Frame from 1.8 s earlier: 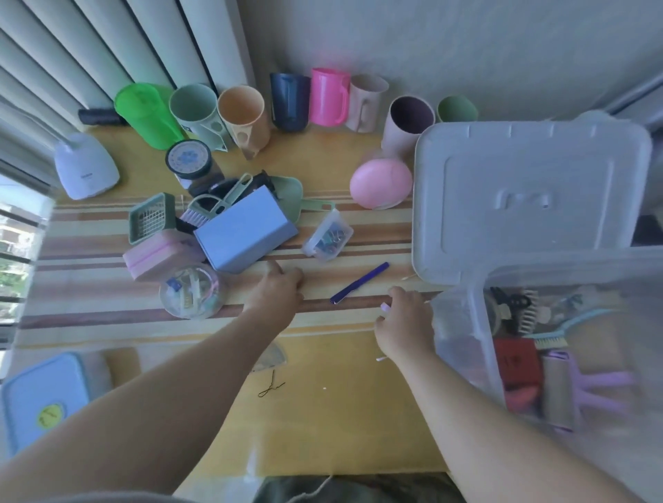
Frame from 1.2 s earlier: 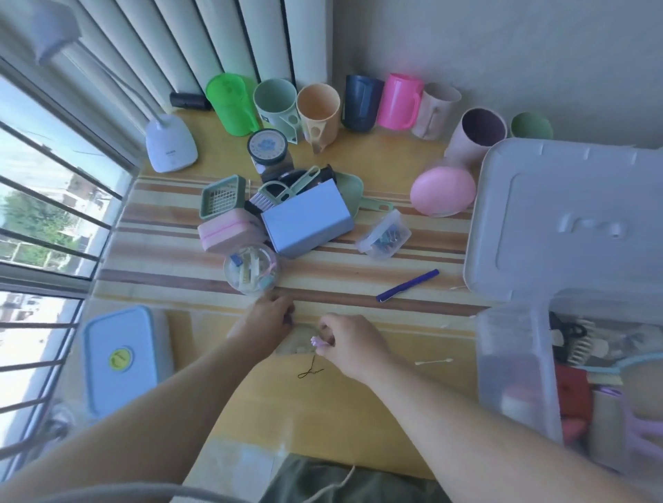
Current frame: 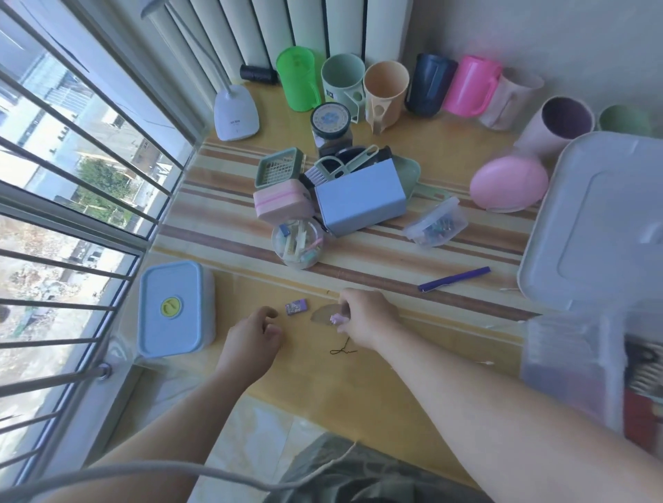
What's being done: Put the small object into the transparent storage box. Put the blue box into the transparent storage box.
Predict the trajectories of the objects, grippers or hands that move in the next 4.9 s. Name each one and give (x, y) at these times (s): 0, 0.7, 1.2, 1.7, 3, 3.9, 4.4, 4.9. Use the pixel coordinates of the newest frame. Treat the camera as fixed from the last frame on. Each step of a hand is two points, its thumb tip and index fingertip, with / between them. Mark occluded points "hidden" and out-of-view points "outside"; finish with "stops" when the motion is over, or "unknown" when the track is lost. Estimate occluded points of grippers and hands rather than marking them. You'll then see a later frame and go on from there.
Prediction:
small lilac and white clip: (338, 319) (475, 323) outside outside hidden hidden hidden hidden
small purple eraser: (297, 307) (333, 321) outside outside hidden hidden hidden hidden
translucent protractor: (324, 315) (425, 300) outside hidden outside hidden hidden hidden
blue pen: (454, 279) (454, 279) (454, 279) (454, 279) (454, 279) (454, 279) (431, 285) (471, 294)
small clear box of paper clips: (437, 223) (437, 223) (437, 223) (437, 223) (437, 223) (437, 223) (437, 223) (451, 216)
left hand: (274, 327)/(277, 316) (341, 330)/(336, 326) outside outside outside (494, 348)/(510, 339) (315, 330)/(321, 294) (454, 253)/(470, 198)
right hand: (341, 321)/(346, 315) (467, 339)/(476, 326) outside outside outside outside (457, 293)/(438, 279) (486, 303)/(477, 294)

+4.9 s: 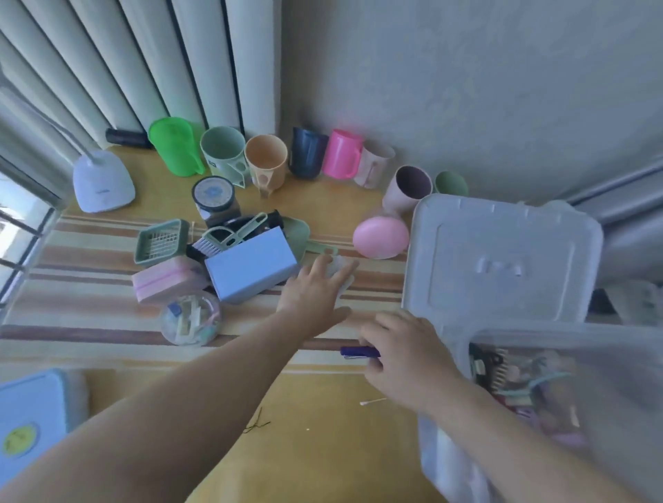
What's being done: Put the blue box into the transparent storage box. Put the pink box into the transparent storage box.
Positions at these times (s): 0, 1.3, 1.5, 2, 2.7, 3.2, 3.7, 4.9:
blue pen: (362, 352) (506, 468) stops
small clear box of paper clips: (341, 272) (613, 466) (554, 412) (463, 375) hidden hidden hidden (531, 390)
blue rectangular box: (251, 265) (251, 265) (251, 265) (251, 265) (251, 265) (246, 267) (271, 285) (530, 375)
pink rectangular box: (168, 279) (168, 279) (168, 279) (168, 279) (168, 279) (177, 276) (171, 287) (557, 420)
left hand: (347, 307)/(352, 257) (587, 499)/(628, 466) (525, 460)/(557, 432) (515, 476)/(503, 425) (279, 348)/(270, 307) (173, 301)/(148, 247) (166, 320)/(168, 274) (575, 468)/(580, 424)
right hand: (374, 357)/(366, 350) outside/(605, 418) (585, 450)/(575, 396) (474, 410)/(475, 354) (417, 358)/(403, 321) (263, 279)/(245, 233) (294, 308)/(275, 260) (599, 422)/(587, 367)

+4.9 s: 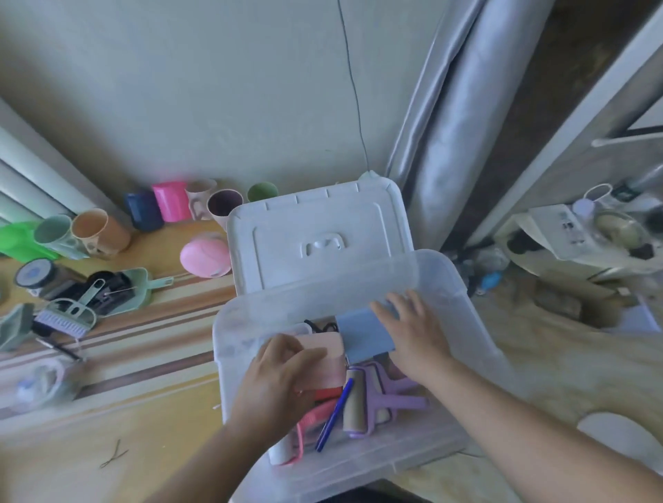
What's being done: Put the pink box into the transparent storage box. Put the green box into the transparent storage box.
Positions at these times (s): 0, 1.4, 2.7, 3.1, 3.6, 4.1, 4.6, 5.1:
blue rectangular box: (371, 331) (395, 319) stops
pink rectangular box: (317, 360) (434, 388) hidden hidden hidden hidden hidden (433, 366)
round clear jar of pegs: (48, 385) (48, 385) (48, 385) (48, 385) (67, 402) (67, 410) (92, 454) (55, 400)
small green hand brush: (71, 313) (71, 313) (71, 313) (71, 313) (79, 313) (115, 336) (166, 381) (167, 353)
small green dustpan: (126, 290) (126, 290) (126, 290) (126, 290) (126, 290) (136, 286) (178, 336) (164, 356)
black hair clip: (110, 295) (110, 295) (110, 295) (110, 295) hidden hidden hidden (152, 368)
left hand: (320, 396)/(321, 357) (375, 407)/(399, 383) (145, 408)/(131, 374) (44, 406)/(20, 361) (61, 426)/(61, 373) (69, 433)/(68, 382) (94, 486)/(106, 423) (77, 431)/(71, 364)
right hand: (402, 351)/(376, 306) (466, 400)/(404, 357) (188, 367)/(165, 329) (110, 349)/(81, 317) (80, 312)/(66, 293) (126, 318)/(117, 321) (156, 361)/(155, 362) (146, 355)/(146, 343)

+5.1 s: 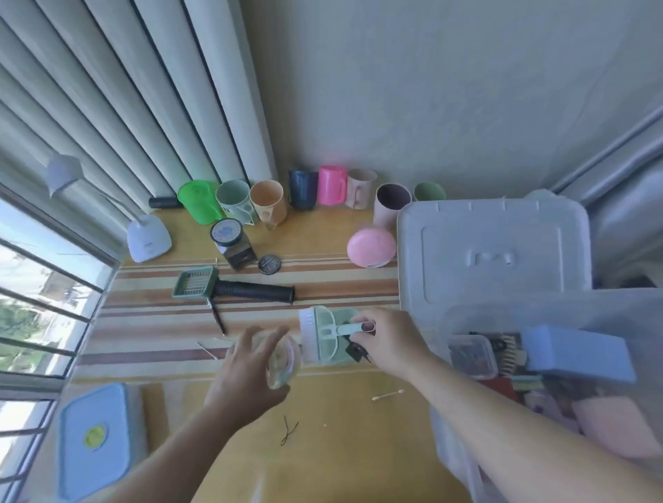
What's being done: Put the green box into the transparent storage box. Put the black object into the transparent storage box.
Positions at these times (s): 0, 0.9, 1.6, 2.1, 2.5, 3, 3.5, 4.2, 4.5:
round clear jar of pegs: (278, 360) (524, 406) (526, 388) (634, 433) (618, 422) (629, 413) stops
small green hand brush: (325, 333) (551, 440) (518, 435) (521, 432) stops
small green dustpan: (338, 337) (344, 336) (344, 336) (344, 336) (344, 336) (344, 336) (337, 335) (310, 360) (309, 360)
black hair clip: (356, 349) hidden hidden hidden (590, 447) stops
cotton swab: (208, 351) (208, 351) (208, 351) (208, 351) (208, 351) (208, 351) (208, 351) (230, 354) (230, 360)
cotton swab: hidden (374, 343) (374, 343) (374, 343) (374, 343) (360, 345) (348, 347) hidden hidden
left hand: (287, 393)/(287, 328) (562, 460)/(573, 381) (574, 438)/(559, 347) (657, 467)/outside (611, 457)/(614, 402) (480, 380)/(472, 343) (215, 403)/(216, 375) (214, 349)/(219, 345) (208, 360)/(207, 359)
right hand: (355, 335)/(351, 323) (610, 457)/(611, 443) (571, 428)/(546, 379) outside/(633, 382) (653, 466)/(623, 386) (513, 381)/(496, 343) (352, 369)/(323, 306) (315, 385)/(294, 325) (313, 387)/(300, 323)

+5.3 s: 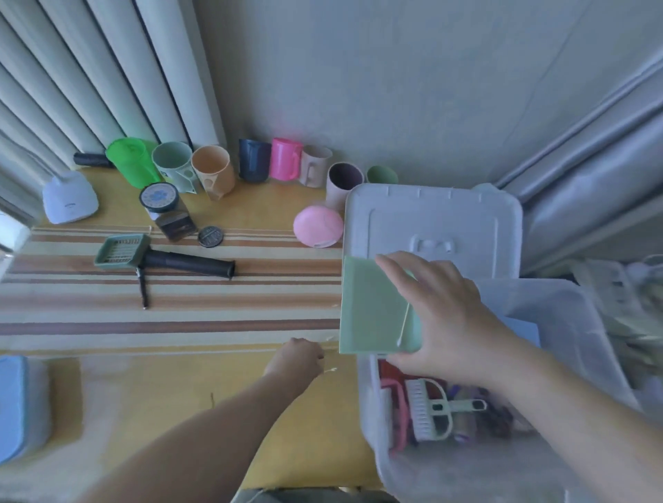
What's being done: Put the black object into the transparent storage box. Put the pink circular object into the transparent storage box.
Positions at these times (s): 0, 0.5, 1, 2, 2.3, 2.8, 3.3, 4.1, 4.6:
small green dustpan: (379, 306) (444, 368) (427, 363) (438, 340) stops
cotton swab: (404, 325) (430, 354) (448, 374) hidden hidden hidden hidden hidden hidden
cotton swab: hidden hidden hidden hidden hidden hidden hidden (219, 352) (214, 420)
cotton swab: hidden hidden hidden hidden hidden hidden hidden (322, 321) (259, 338)
left hand: (312, 364)/(314, 365) (310, 383)/(307, 401) (433, 383)/(431, 380) (262, 333)/(272, 322) (224, 360)/(234, 349) (243, 354)/(257, 347) (335, 309)/(335, 302) (200, 371)/(215, 362) (196, 431)/(193, 422)
right hand: (387, 357)/(378, 256) (467, 410)/(456, 332) (458, 413)/(455, 327) (306, 317)/(297, 297) (316, 337)/(311, 311) (334, 332)/(340, 304) (323, 355)/(334, 349) (336, 339)/(327, 327) (273, 339)/(274, 347)

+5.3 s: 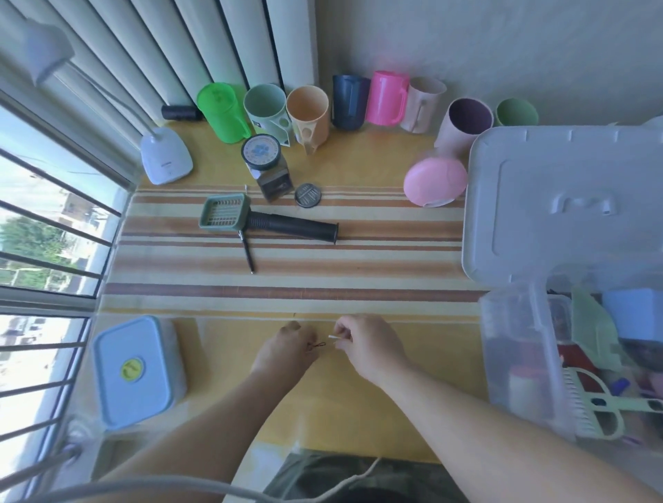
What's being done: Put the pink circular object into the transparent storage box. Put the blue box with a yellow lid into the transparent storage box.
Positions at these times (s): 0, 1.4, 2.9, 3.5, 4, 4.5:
black ribbed tube: (293, 226) (293, 226) (293, 226) (277, 224) (278, 248) (485, 250)
green slotted soap box: (225, 213) (225, 213) (225, 213) (227, 212) (229, 239) (390, 239)
black and silver pen: (248, 252) (465, 257) hidden hidden hidden hidden
thin black twist tie: (316, 345) (535, 282) (661, 451) hidden hidden hidden
cotton swab: (336, 337) (513, 266) hidden hidden hidden hidden
left hand: (317, 350)/(311, 343) (439, 302)/(443, 307) (485, 284)/(484, 265) (220, 240)/(215, 195) (225, 261)/(221, 221) (428, 273)/(390, 204)
right hand: (338, 337)/(337, 330) (537, 279)/(540, 284) (562, 284)/(555, 272) (311, 230)/(302, 212) (308, 251)/(299, 241) (526, 274)/(515, 243)

